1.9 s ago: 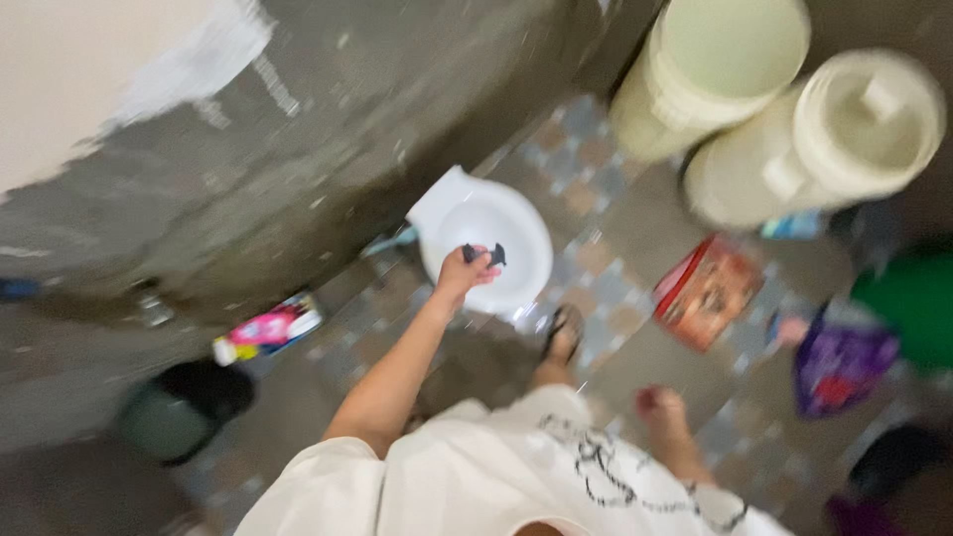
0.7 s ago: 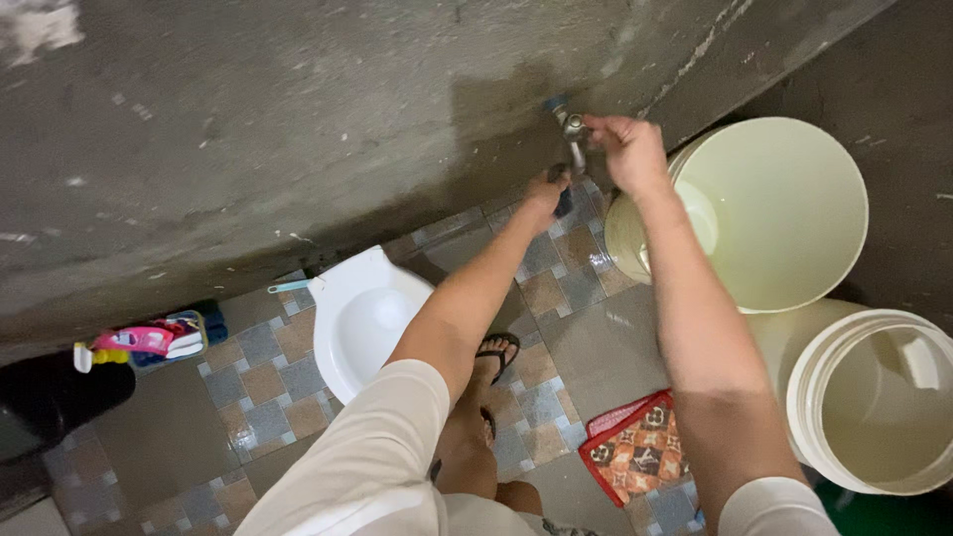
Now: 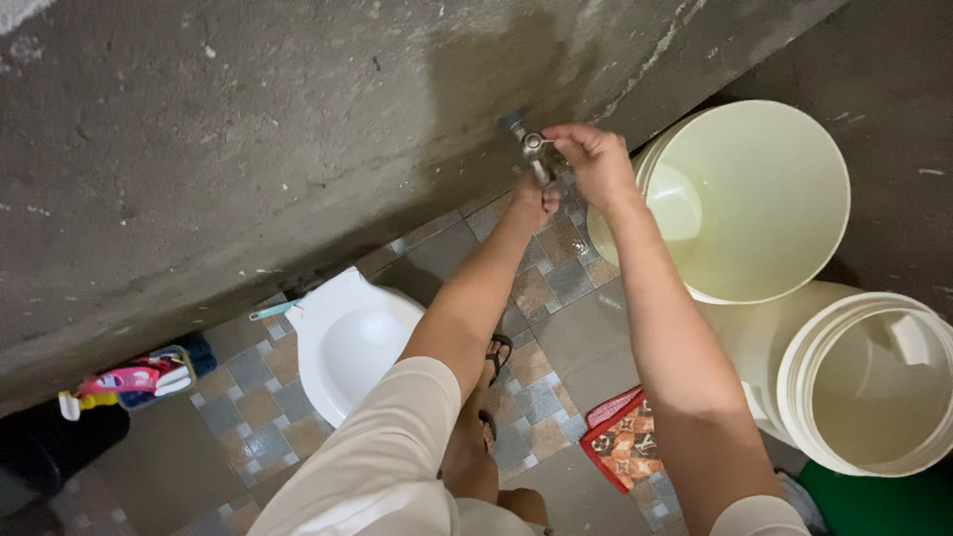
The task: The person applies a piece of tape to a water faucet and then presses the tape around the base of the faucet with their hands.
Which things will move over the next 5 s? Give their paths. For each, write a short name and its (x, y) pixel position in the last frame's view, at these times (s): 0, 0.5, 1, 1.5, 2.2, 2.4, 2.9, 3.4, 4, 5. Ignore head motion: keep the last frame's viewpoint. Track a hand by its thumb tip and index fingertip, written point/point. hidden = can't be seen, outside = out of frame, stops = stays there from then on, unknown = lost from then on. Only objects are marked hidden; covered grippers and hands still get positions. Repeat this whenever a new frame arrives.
dark grey scouring pad: (545, 194) (517, 306) (488, 423) (501, 469) (468, 462) (483, 466) hidden hidden (720, 431) (681, 452)
grey plastic dipper with white powder: (910, 528) (910, 528) (910, 528) (910, 528) (626, 352) (634, 361) (683, 443) (712, 456) (737, 437) (695, 461)
metal faucet handle: (536, 143) (564, 268) stops
left hand: (535, 164)/(552, 175) (485, 216)/(499, 204) (484, 382)/(493, 402) (510, 464)/(506, 452) (467, 462)/(469, 455) (486, 468)/(490, 461) (642, 479)/(652, 474) (686, 434)/(685, 432) (714, 435)/(722, 433) (683, 438)/(684, 421)
right hand: (557, 142)/(547, 131) (505, 246)/(501, 192) (496, 443)/(497, 436) (501, 476)/(504, 465) (631, 394)/(634, 393) (628, 405)/(638, 402) (643, 491)/(650, 489) outside/(727, 530) outside (682, 533)/(702, 514)

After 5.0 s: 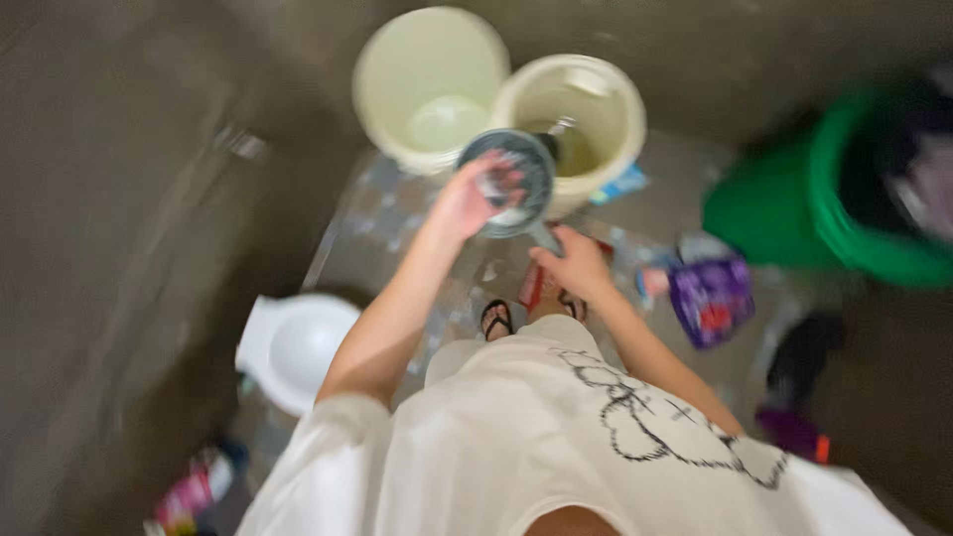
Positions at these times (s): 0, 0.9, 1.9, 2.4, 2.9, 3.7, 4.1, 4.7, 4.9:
dark grey scouring pad: (499, 183) (475, 237) (451, 121) (388, 45) (341, 64) (345, 64) (384, 55) (365, 59) (379, 68)
grey plastic dipper with white powder: (505, 180) (945, 246) hidden hidden hidden hidden hidden hidden hidden
left hand: (486, 166)/(492, 158) (479, 219)/(480, 213) (435, 125)/(436, 121) (386, 96)/(382, 85) (382, 80)/(364, 77) (385, 71)/(369, 77) (385, 78)/(376, 78) (386, 85)/(350, 78) (383, 82)/(360, 80)
right hand: (529, 249)/(546, 229) (877, 254)/(875, 265) (446, 117)/(445, 114) (379, 40)/(379, 33) (333, 56)/(326, 48) (338, 51)/(344, 51) (374, 59)/(377, 57) (352, 51)/(356, 47) (361, 56)/(362, 55)

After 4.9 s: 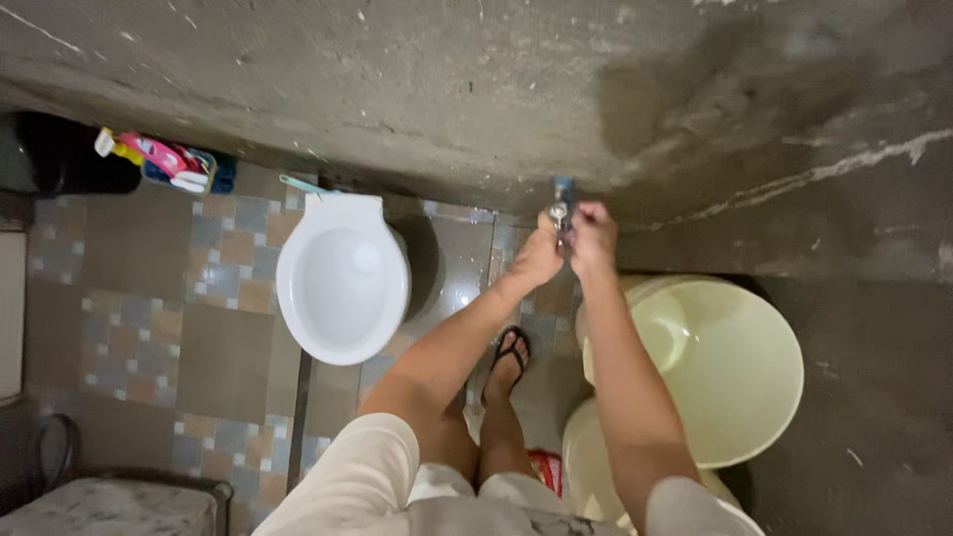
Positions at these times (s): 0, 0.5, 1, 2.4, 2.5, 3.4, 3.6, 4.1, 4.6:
dark grey scouring pad: (570, 228) (574, 201) (557, 205) (573, 214) (563, 212) (566, 183) (575, 195) (567, 193) (565, 205)
left hand: (560, 240)/(550, 214) (563, 243)/(556, 211) (537, 215)/(547, 205) (534, 230)/(546, 211) (538, 230)/(551, 214) (549, 234)/(556, 224) (556, 231)/(558, 229) stops
right hand: (573, 205)/(575, 206) (576, 188)/(582, 194) (559, 214)/(569, 204) (577, 189)/(573, 198) (559, 203)/(567, 204) (546, 187)/(570, 198) (571, 194)/(570, 199) (551, 191)/(560, 196) (570, 193)/(555, 192)

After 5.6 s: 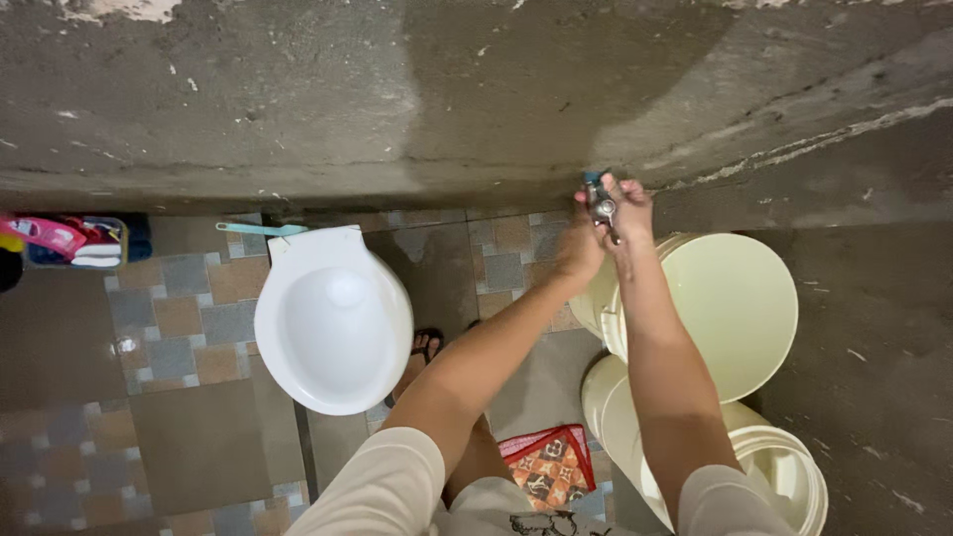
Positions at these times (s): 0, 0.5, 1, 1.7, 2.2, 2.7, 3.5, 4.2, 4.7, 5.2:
dark grey scouring pad: (608, 194) (606, 196) (605, 235) (595, 240) (593, 251) (564, 237) (558, 198) (554, 204) stops
left hand: (603, 225)/(591, 206) (607, 237)/(595, 233) (578, 255)/(577, 251) (546, 265)/(552, 253) (583, 244)/(575, 224) (548, 219)/(545, 211) (536, 175)/(560, 192) (533, 179)/(551, 195) (562, 200)/(555, 199) (550, 197)/(565, 201)
right hand: (607, 176)/(615, 186) (617, 188)/(607, 186) (613, 232)/(614, 229) (584, 239)/(602, 244) (582, 254)/(598, 245) (573, 254)/(580, 246) (600, 279)/(595, 265) (592, 281)/(594, 270) (587, 286)/(584, 272) (598, 285)/(595, 269)

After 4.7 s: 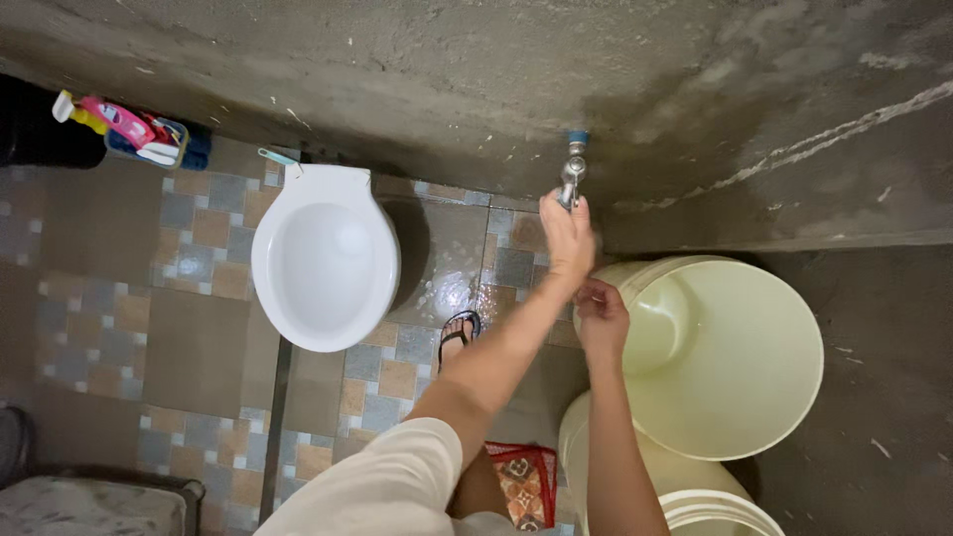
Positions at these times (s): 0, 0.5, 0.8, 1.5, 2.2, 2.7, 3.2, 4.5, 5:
dark grey scouring pad: (567, 199) (566, 201) (565, 203) (563, 189) (594, 184) (619, 179) (607, 186) (597, 173) (607, 184)
left hand: (575, 198)/(568, 198) (563, 196)/(579, 205) (569, 207)/(551, 173) (547, 191)/(549, 178) (605, 198)/(603, 169) (616, 187)/(614, 167) (597, 214)/(590, 186) (616, 216)/(587, 174) (616, 219)/(591, 176)
right hand: (586, 300)/(586, 284) (596, 300)/(597, 281) (607, 291)/(606, 281) (622, 269)/(623, 255) (618, 178)/(620, 163) (632, 187)/(635, 160) (607, 187)/(614, 176) (599, 165)/(603, 167) (600, 184)/(597, 167)

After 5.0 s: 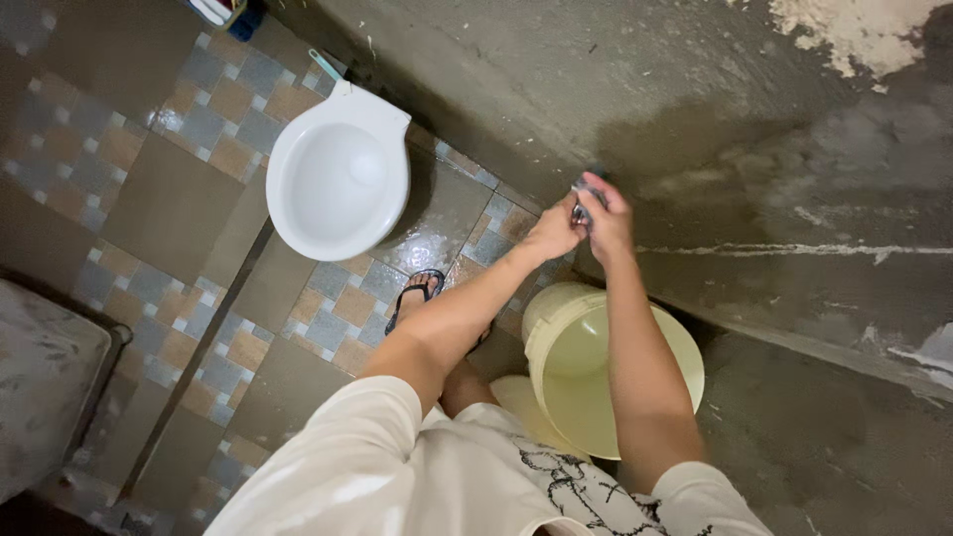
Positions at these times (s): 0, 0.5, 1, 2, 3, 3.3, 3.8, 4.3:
dark grey scouring pad: (588, 195) (581, 195) (576, 226) (575, 220) (569, 252) (562, 252) (565, 220) (570, 224)
left hand: (584, 223)/(578, 185) (574, 235)/(576, 198) (571, 237)/(582, 208) (565, 239)/(576, 199) (567, 238)/(569, 236) (563, 244)/(565, 233) (567, 231)/(573, 231) (563, 244)/(561, 232)
right hand: (583, 193)/(586, 180) (578, 187)/(575, 180) (593, 207)/(582, 203) (583, 210)/(582, 206) (580, 250)/(582, 237) (583, 268)/(581, 251) (578, 240)/(575, 227) (589, 221)/(588, 211)

